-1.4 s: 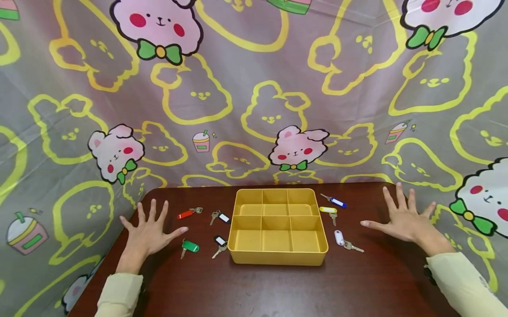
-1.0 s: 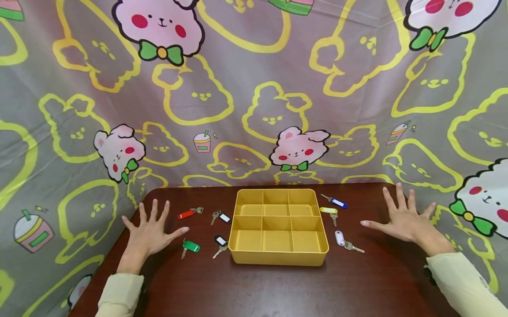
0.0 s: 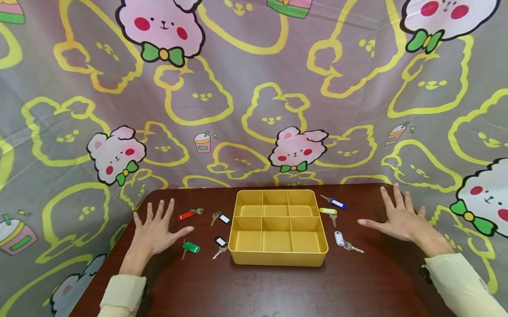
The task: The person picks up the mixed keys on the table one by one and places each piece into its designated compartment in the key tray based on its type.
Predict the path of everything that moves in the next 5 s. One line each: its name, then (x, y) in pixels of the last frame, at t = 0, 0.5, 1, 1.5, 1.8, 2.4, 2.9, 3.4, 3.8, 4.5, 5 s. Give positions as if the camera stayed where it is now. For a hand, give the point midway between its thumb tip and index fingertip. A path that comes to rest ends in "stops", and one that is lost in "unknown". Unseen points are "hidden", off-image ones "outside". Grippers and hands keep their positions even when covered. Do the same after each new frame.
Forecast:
left hand: (180, 213) (185, 212) (190, 212) (207, 216) (216, 215) (233, 219) (246, 227) stops
right hand: (374, 203) (372, 203) (365, 205) (356, 203) (350, 200) (345, 200) (342, 205) (339, 203) (337, 200) (331, 198) (330, 198)

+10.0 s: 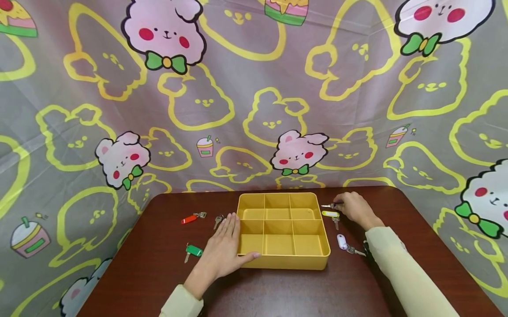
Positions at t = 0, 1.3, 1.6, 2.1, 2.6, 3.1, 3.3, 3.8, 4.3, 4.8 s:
key with blue tag: (333, 206) (333, 201) (334, 199) (333, 199) (332, 195) (331, 193) (329, 191) (328, 188) (325, 187) (321, 186)
right hand: (335, 206) (337, 201) (338, 197) (335, 193) (334, 190) (333, 187) (332, 185) (331, 182) (328, 180) (325, 179)

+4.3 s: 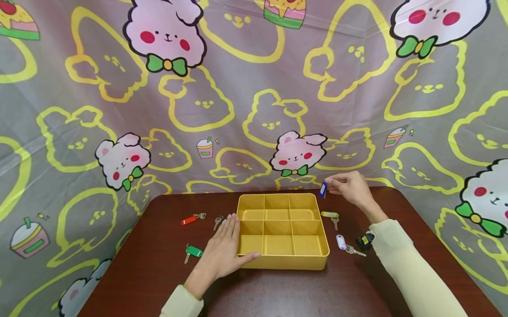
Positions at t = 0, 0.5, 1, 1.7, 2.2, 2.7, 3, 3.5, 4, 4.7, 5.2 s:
key with blue tag: (324, 188) (320, 186) (316, 188) (312, 189) (308, 191) (305, 193) (304, 194) (302, 196) (300, 199) (297, 203) (299, 215)
right hand: (327, 181) (324, 179) (320, 180) (315, 181) (311, 183) (308, 186) (307, 186) (304, 189) (302, 192) stops

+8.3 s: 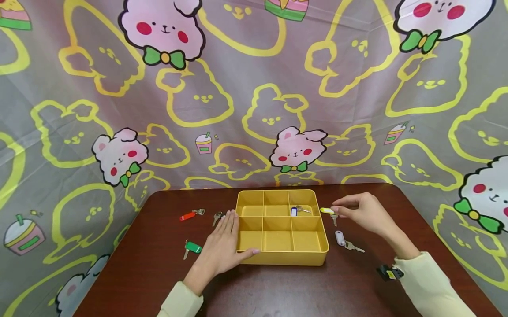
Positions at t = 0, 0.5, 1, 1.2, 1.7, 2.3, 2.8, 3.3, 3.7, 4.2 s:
right hand: (333, 209) (337, 219) (338, 226) (339, 230) (341, 240) (342, 247) (344, 248) stops

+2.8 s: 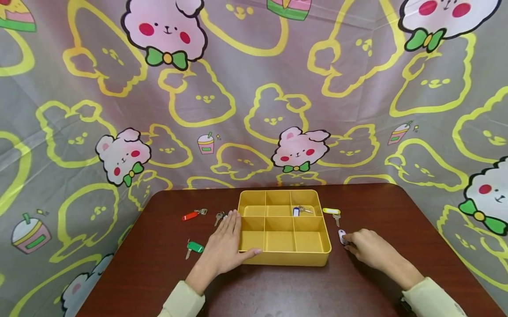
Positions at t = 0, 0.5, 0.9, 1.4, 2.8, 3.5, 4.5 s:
key with white tag: (344, 240) (344, 239) (345, 239) (345, 239) (348, 238) (347, 232) (336, 219)
right hand: (346, 249) (347, 248) (347, 249) (350, 249) (352, 239) (349, 232) (340, 218)

